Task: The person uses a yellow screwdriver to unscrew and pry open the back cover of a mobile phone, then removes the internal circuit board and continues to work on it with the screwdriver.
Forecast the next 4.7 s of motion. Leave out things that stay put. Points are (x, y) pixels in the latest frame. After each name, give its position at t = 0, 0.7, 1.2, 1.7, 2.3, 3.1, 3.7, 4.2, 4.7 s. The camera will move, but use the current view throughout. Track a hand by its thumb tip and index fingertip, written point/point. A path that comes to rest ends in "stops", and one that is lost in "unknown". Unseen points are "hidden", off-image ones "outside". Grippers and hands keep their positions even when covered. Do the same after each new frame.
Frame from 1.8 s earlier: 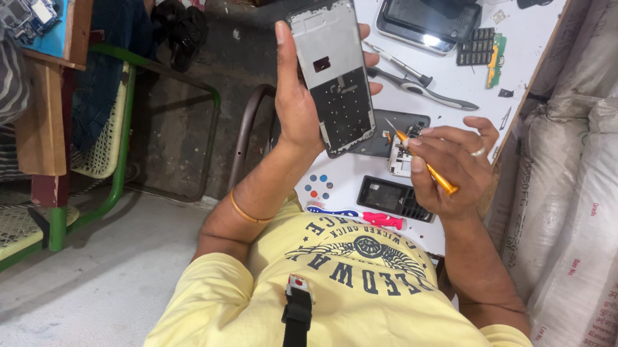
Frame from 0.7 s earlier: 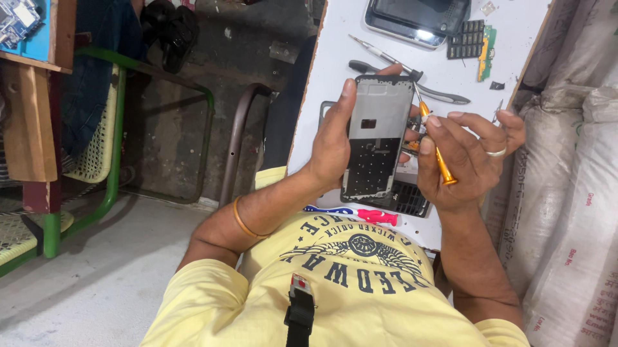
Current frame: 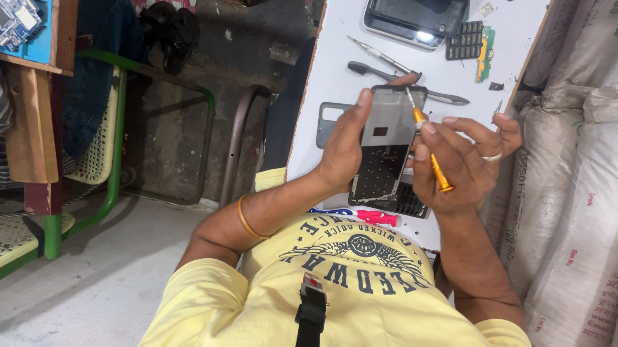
silver and black smartphone frame: (387, 145) (338, 76) (318, 74) (377, 136) (385, 145) (386, 146) (386, 146) (384, 144) (382, 138)
yellow screwdriver: (430, 145) (386, 183) (398, 166) (431, 135) (428, 146) (434, 149) (436, 143) (437, 143) (454, 145)
left hand: (362, 91)/(412, 79) (277, 44)/(358, 25) (255, 37)/(331, 20) (339, 81)/(395, 68) (353, 93)/(409, 80) (355, 97)/(410, 83) (352, 93)/(408, 79) (351, 93)/(407, 77) (361, 104)/(400, 78)
right hand: (419, 142)/(421, 130) (374, 185)/(372, 176) (389, 159)/(387, 151) (422, 130)/(426, 118) (417, 149)/(422, 136) (422, 151)/(426, 138) (422, 144)/(429, 129) (426, 143)/(430, 130) (444, 137)/(445, 125)

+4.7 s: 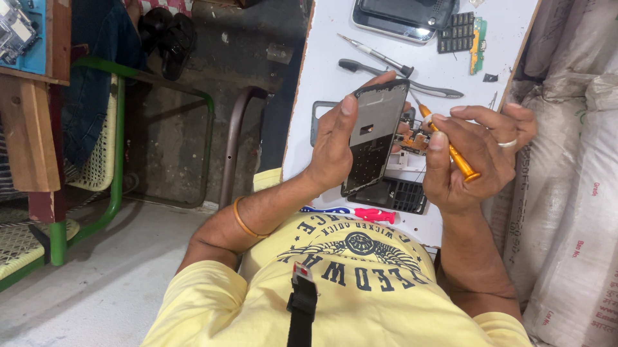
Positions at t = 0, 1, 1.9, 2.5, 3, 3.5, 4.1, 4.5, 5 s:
silver and black smartphone frame: (373, 137) (373, 141) (381, 150) (380, 148) (375, 144) (382, 154) (329, 74) (317, 75) (317, 78)
yellow screwdriver: (444, 141) (437, 143) (418, 147) (417, 143) (440, 144) (404, 163) (370, 190) (396, 173) (394, 172)
left hand: (349, 104)/(389, 76) (334, 84)/(395, 72) (348, 94)/(402, 84) (348, 93)/(401, 83) (342, 94)/(395, 80) (359, 105)/(411, 102) (260, 40)/(345, 22) (251, 37)/(330, 20) (252, 36)/(330, 25)
right hand: (434, 134)/(434, 121) (426, 139)/(428, 127) (406, 149)/(408, 138) (404, 146)/(406, 132) (430, 138)/(430, 128) (393, 165)/(391, 152) (360, 188)/(356, 181) (387, 165)/(382, 162) (384, 167)/(382, 163)

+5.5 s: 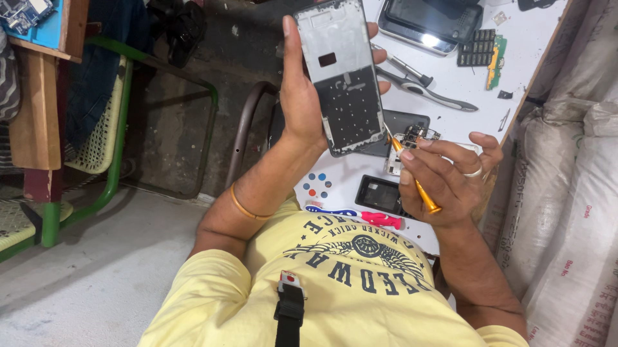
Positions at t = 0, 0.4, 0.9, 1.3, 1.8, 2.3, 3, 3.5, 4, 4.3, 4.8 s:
silver and black smartphone frame: (342, 73) (382, 139) (396, 152) (392, 142) (391, 144) (393, 147) (395, 148) (390, 143) (359, 89) (350, 76) (376, 101)
yellow screwdriver: (411, 171) (438, 142) (410, 158) (440, 144) (442, 147) (436, 148) (430, 150) (456, 148) (427, 166) (414, 177) (424, 168)
left hand: (283, 29)/(358, 15) (349, 80)/(405, 70) (377, 98)/(424, 96) (363, 93)/(414, 79) (362, 91)/(415, 82) (364, 93)/(417, 85) (367, 96)/(419, 86) (363, 100)/(409, 85) (312, 55)/(366, 28) (294, 41)/(364, 22) (342, 44)/(399, 32)
right hand: (403, 163)/(402, 155) (430, 136)/(435, 126) (401, 157)/(405, 149) (429, 143)/(433, 130) (434, 146)/(437, 135) (425, 148)/(429, 138) (419, 150)/(423, 140) (447, 141)/(449, 131) (411, 151)/(409, 147) (397, 160)/(395, 161) (420, 164)/(415, 155)

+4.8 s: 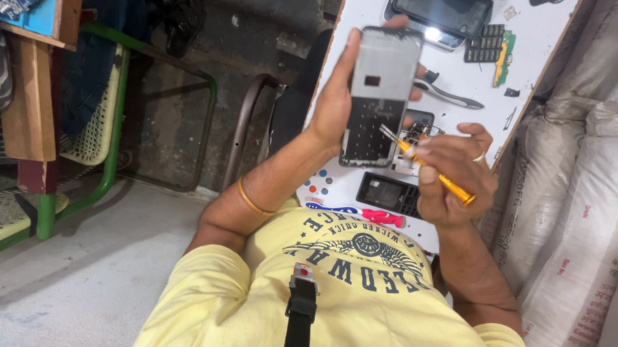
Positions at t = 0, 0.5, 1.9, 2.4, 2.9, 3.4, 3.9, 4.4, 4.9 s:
silver and black smartphone frame: (380, 97) (403, 141) (409, 130) (382, 62) (345, 52) (358, 56) (366, 67) (370, 71) (373, 67)
yellow screwdriver: (429, 167) (442, 140) (433, 158) (402, 180) (488, 161) (504, 156) (520, 151) (454, 125) (461, 114)
left hand: (348, 37)/(407, 26) (387, 80)/(442, 83) (398, 72)/(449, 77) (336, 7)/(408, 16) (285, 11)/(361, 2) (304, 4)/(370, 27) (311, 16)/(386, 31) (323, 27)/(389, 29) (323, 29)/(394, 29)
right hand: (425, 162)/(420, 153) (430, 145)/(441, 121) (425, 161)/(426, 146) (393, 176)/(391, 167) (473, 182)/(463, 164) (478, 333)/(480, 346) (455, 138)/(454, 143) (390, 142)/(411, 140) (398, 139)/(418, 136)

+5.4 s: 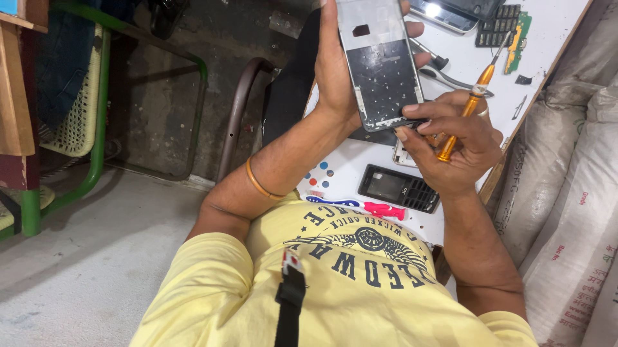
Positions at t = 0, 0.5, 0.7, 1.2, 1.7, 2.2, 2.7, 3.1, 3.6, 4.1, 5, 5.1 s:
silver and black smartphone frame: (378, 48) (384, 56) (384, 54) (385, 53) (377, 39) (348, 56) (392, 125) (364, 38) (361, 42) (369, 25) (388, 41) (393, 45)
yellow screwdriver: (470, 104) (480, 100) (479, 100) (472, 104) (471, 106) (442, 86) (442, 67) (448, 70) (443, 73) (467, 81) (441, 89) (436, 90)
left hand: (322, 7)/outside outside/(375, 3) outside/(373, 2) outside outside (309, 98)/outside (396, 143)/(432, 70) (345, 57)/outside (346, 60)/outside (325, 10)/(407, 3) outside/(419, 25) outside/(421, 22)
right hand: (398, 129)/(424, 126) (415, 121)/(433, 113) (415, 119)/(431, 109) (413, 123)/(419, 115) (422, 115)/(427, 107) (408, 113)/(409, 100) (424, 108)/(426, 98) (416, 101)/(425, 92) (413, 104)/(423, 94) (425, 102)/(437, 92) (394, 115)/(408, 102) (391, 118)/(404, 106)

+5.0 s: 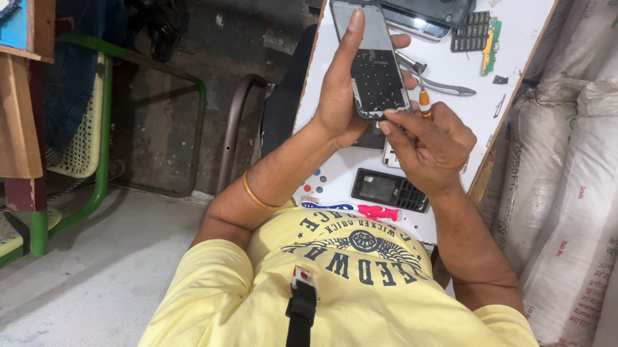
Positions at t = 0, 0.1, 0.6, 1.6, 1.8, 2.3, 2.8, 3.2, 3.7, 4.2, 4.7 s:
silver and black smartphone frame: (371, 56) (375, 59) (378, 62) (362, 48) (362, 46) (350, 45) (349, 48) (342, 32) (347, 38) stops
yellow screwdriver: (424, 98) (420, 99) (462, 98) (413, 146) (416, 146) (440, 137) (413, 138) (429, 139) (417, 150) (410, 149) (402, 152)
left hand: (347, 21)/(399, 40) (350, 18)/(401, 37) (343, 18)/(404, 31) (315, 19)/(379, 20) (317, 22)/(377, 19) (295, 20)/(361, 17) (298, 23)/(366, 24) (311, 20)/(372, 19) (301, 23)/(371, 22) (301, 21)/(367, 25) (309, 20)/(370, 19)
right hand: (382, 125)/(394, 112) (379, 128)/(390, 115) (422, 108)/(430, 95) (407, 143)/(401, 119) (412, 145)/(404, 120) (434, 134)/(431, 112) (403, 133)/(403, 114) (422, 135)/(417, 114) (411, 146)/(405, 128) (401, 148)/(400, 129) (395, 148)/(394, 131)

